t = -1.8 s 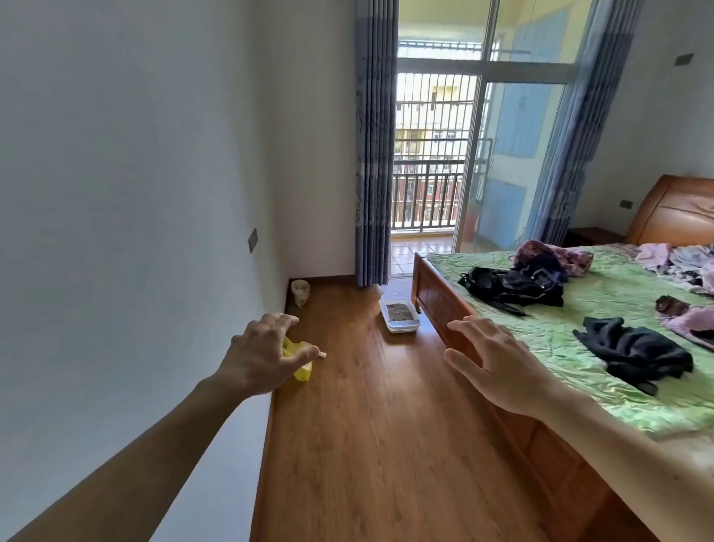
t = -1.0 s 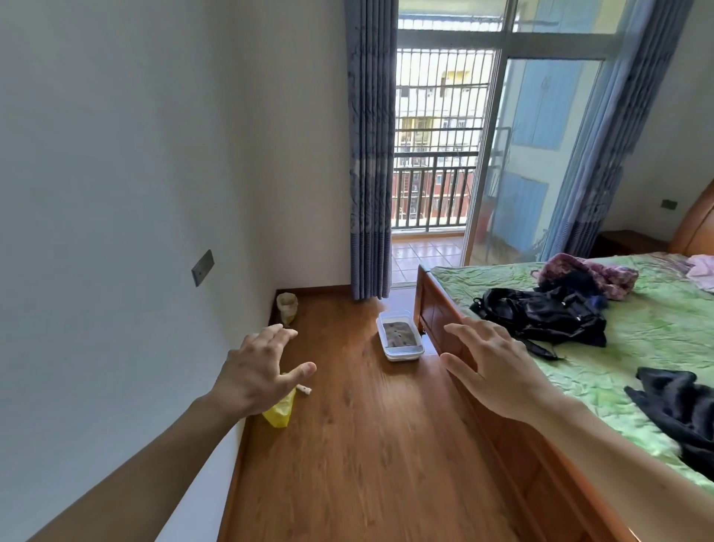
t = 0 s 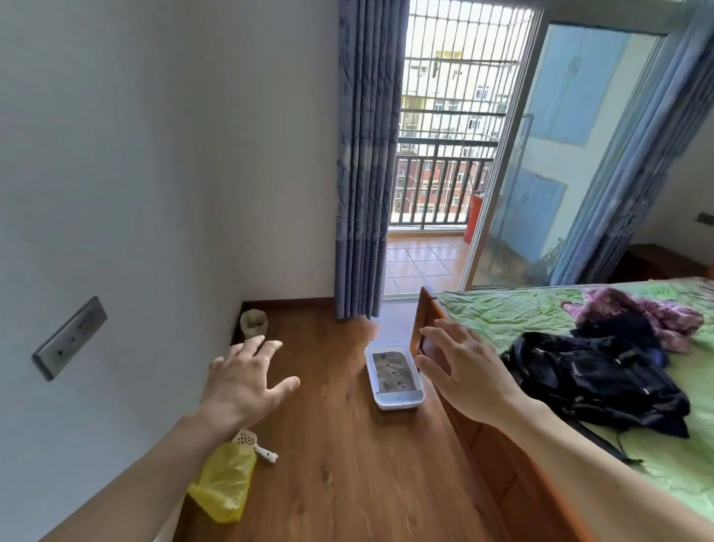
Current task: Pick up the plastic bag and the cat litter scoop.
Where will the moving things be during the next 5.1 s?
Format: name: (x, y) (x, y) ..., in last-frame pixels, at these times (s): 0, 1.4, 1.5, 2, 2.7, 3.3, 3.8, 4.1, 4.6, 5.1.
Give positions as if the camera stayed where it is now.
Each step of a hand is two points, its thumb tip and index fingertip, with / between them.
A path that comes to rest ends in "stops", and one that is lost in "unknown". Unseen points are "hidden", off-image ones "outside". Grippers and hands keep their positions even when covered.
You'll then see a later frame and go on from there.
yellow plastic bag: (224, 483) (224, 483) (224, 483) (224, 483) (224, 483) (224, 483) (224, 483) (222, 479) (236, 477) (249, 430)
white slotted litter scoop: (254, 446) (254, 446) (254, 446) (254, 446) (254, 446) (254, 446) (254, 446) (251, 445) (251, 441) (272, 395)
left hand: (299, 373)/(279, 336) (235, 273)/(213, 270) (230, 273)/(206, 272) (194, 300)/(169, 304) (204, 413)/(184, 418) (226, 458)/(209, 455) (221, 471)/(208, 465) (216, 470)/(214, 464) (223, 461)/(224, 455) (233, 417)/(234, 411)
right hand: (420, 355)/(421, 330) (286, 246)/(282, 241) (278, 246)/(273, 241) (249, 255)/(244, 251) (241, 364)/(237, 359) (253, 431)/(249, 422) (261, 456)/(254, 445) (264, 451)/(261, 446) (270, 442)/(265, 440) (286, 398)/(285, 395)

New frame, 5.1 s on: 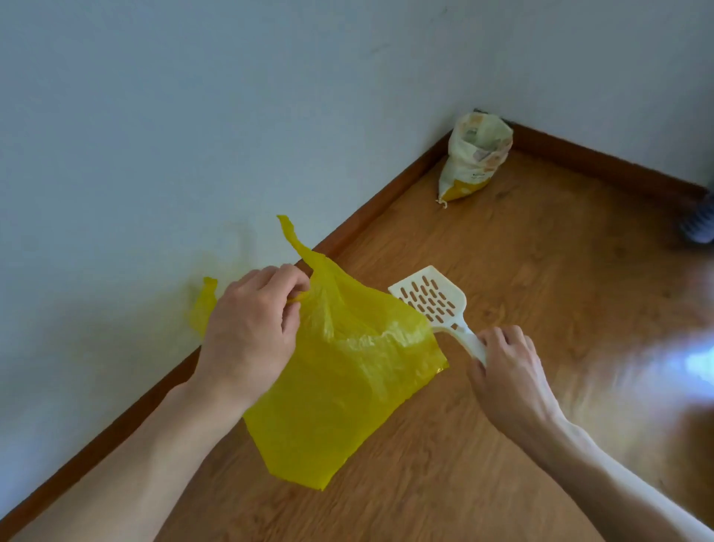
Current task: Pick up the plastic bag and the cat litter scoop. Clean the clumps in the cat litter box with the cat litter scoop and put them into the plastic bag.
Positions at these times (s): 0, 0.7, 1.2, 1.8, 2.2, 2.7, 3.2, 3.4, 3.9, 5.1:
yellow plastic bag: (329, 369) outside outside outside outside outside outside outside outside outside
white slotted litter scoop: (441, 312) outside hidden outside outside outside outside outside outside outside
left hand: (294, 309)/(304, 292) outside outside outside outside outside outside outside outside outside
right hand: (477, 356)/(479, 345) outside unknown

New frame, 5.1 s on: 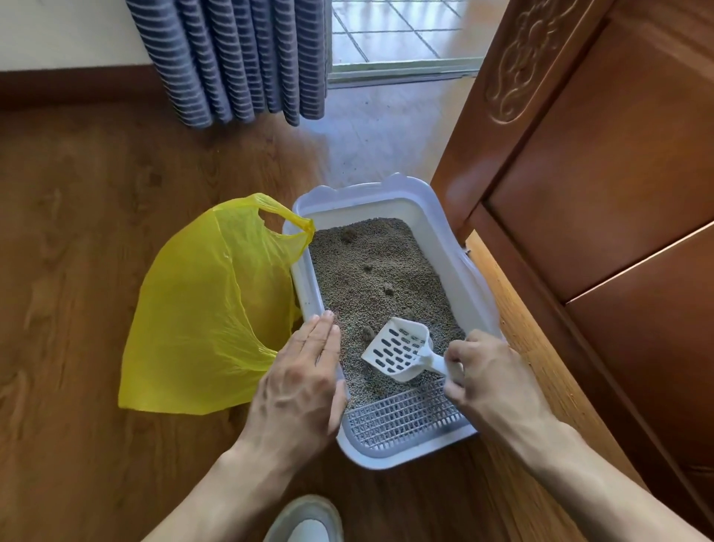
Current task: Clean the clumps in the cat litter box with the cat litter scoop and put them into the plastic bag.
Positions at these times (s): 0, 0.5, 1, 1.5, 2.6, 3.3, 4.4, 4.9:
white slotted litter scoop: (408, 352) (389, 351) (401, 344) (420, 333) (427, 333) (423, 327) (405, 325) (429, 328)
gray litter clumps: hidden hidden hidden (394, 316) (410, 318) (408, 318) (388, 311) (414, 317)
right hand: (447, 371)/(453, 374) (421, 372)/(423, 376) (434, 378)/(434, 364) (453, 373)/(458, 354) (464, 374)/(467, 355) (453, 347)/(457, 348) (444, 365)/(446, 347) (464, 370)/(467, 349)

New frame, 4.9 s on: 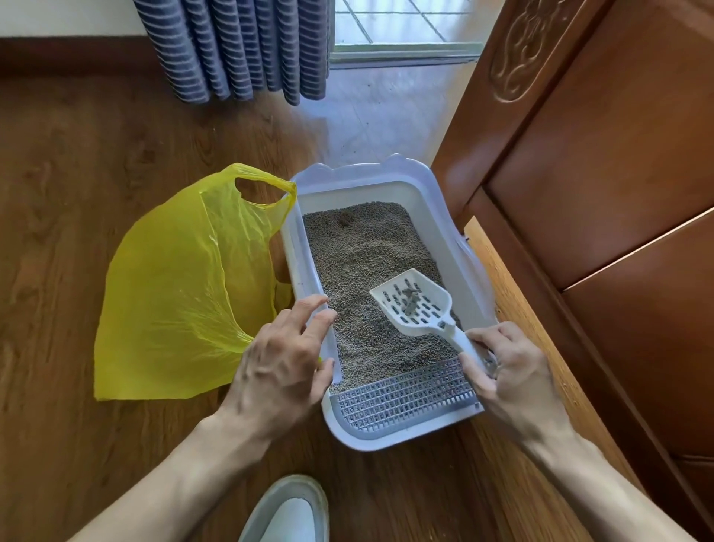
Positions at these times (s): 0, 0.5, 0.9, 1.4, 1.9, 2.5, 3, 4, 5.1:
yellow plastic bag: (187, 293) (187, 293) (184, 259) (185, 283) (180, 313) (183, 301) (201, 287) (209, 295) (209, 295)
white slotted litter scoop: (424, 313) (408, 295) (335, 281) (272, 279) (246, 295) (257, 261) (287, 291) (458, 341) (424, 317)
gray litter clumps: (409, 301) (401, 273) (323, 256) (259, 254) hidden hidden hidden hidden hidden
left hand: (329, 365)/(331, 318) (336, 359)/(325, 311) (211, 317)/(240, 274) (173, 303)/(176, 299) (153, 333)/(155, 323) (143, 297)/(148, 289) (197, 317)/(199, 271) (325, 367)/(329, 341) (327, 360)/(333, 332)
right hand: (458, 356)/(462, 334) (453, 337)/(454, 315) (387, 322)/(387, 304) (325, 310)/(327, 296) (300, 319)/(292, 306) (306, 282)/(310, 277) (347, 317)/(349, 306) (489, 351)/(496, 346) (451, 341)/(454, 331)

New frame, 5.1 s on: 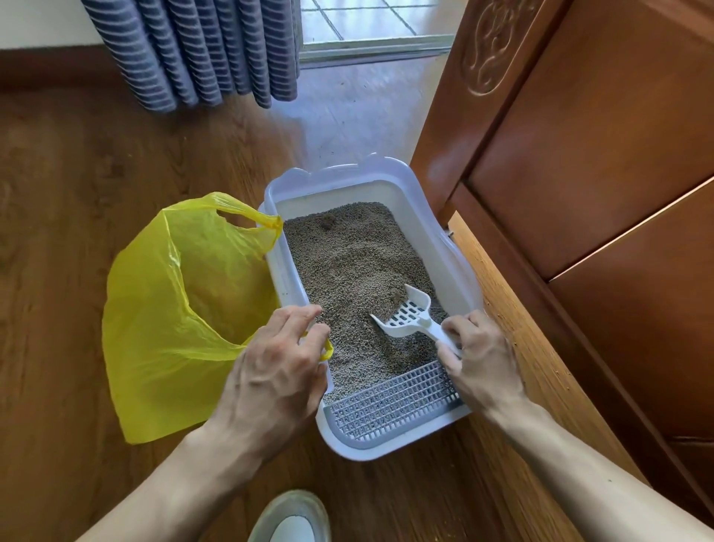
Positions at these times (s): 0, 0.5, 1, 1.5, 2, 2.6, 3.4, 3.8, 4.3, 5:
yellow plastic bag: (187, 313) (187, 313) (187, 313) (187, 313) (187, 313) (201, 322) (196, 328) (198, 328) (176, 293) (176, 293)
white slotted litter scoop: (413, 317) (408, 330) (416, 326) (416, 326) (394, 323) (300, 294) (235, 296) (229, 303) (355, 275) (374, 294)
gray litter clumps: (393, 300) (384, 307) (392, 312) (394, 314) (374, 312) (276, 286) hidden hidden hidden hidden
left hand: (316, 372)/(321, 341) (313, 379)/(320, 345) (315, 376)/(321, 342) (314, 376)/(319, 341) (304, 365)/(303, 329) (137, 329)/(161, 322) (158, 323)/(163, 310) (158, 329)/(163, 317) (238, 319)/(240, 288) (297, 358)/(303, 318)
right hand: (442, 340)/(443, 329) (451, 374)/(454, 351) (456, 371)/(461, 348) (454, 368)/(460, 346) (439, 366)/(441, 342) (365, 327)/(362, 309) (288, 307)/(287, 299) (279, 313)/(277, 305) (407, 318)/(410, 289) (403, 311)/(409, 302)

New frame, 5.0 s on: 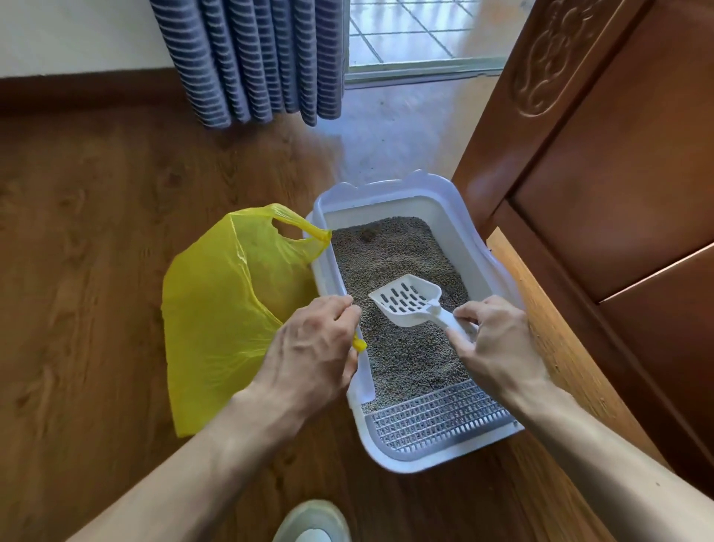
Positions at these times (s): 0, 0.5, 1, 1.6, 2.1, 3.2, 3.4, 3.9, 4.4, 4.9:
yellow plastic bag: (236, 307) (236, 307) (236, 307) (236, 307) (236, 307) (236, 307) (236, 307) (236, 307) (236, 307) (252, 322)
white slotted litter scoop: (418, 306) (393, 265) (381, 239) (389, 247) (379, 244) (394, 262) (422, 276) (465, 299) (447, 280) (345, 287)
single gray litter clump: (367, 236) (367, 236) (367, 236) (367, 236) (367, 236) (364, 257) (401, 269) (426, 285) (415, 263) (318, 280)
left hand: (344, 365)/(350, 325) (353, 347)/(354, 319) (362, 344)/(359, 315) (365, 345)/(362, 313) (367, 344)/(363, 312) (366, 346)/(366, 311) (367, 345)/(366, 310) (356, 351)/(360, 312) (297, 322)/(310, 292) (217, 325)/(227, 314)
right hand: (448, 325)/(453, 316) (419, 273)/(427, 285) (400, 243)/(408, 252) (414, 277)/(420, 270) (402, 253)/(410, 262) (432, 297)/(437, 288) (461, 315)/(463, 301) (509, 345)/(512, 328) (503, 321)/(504, 301) (403, 311)/(403, 297)

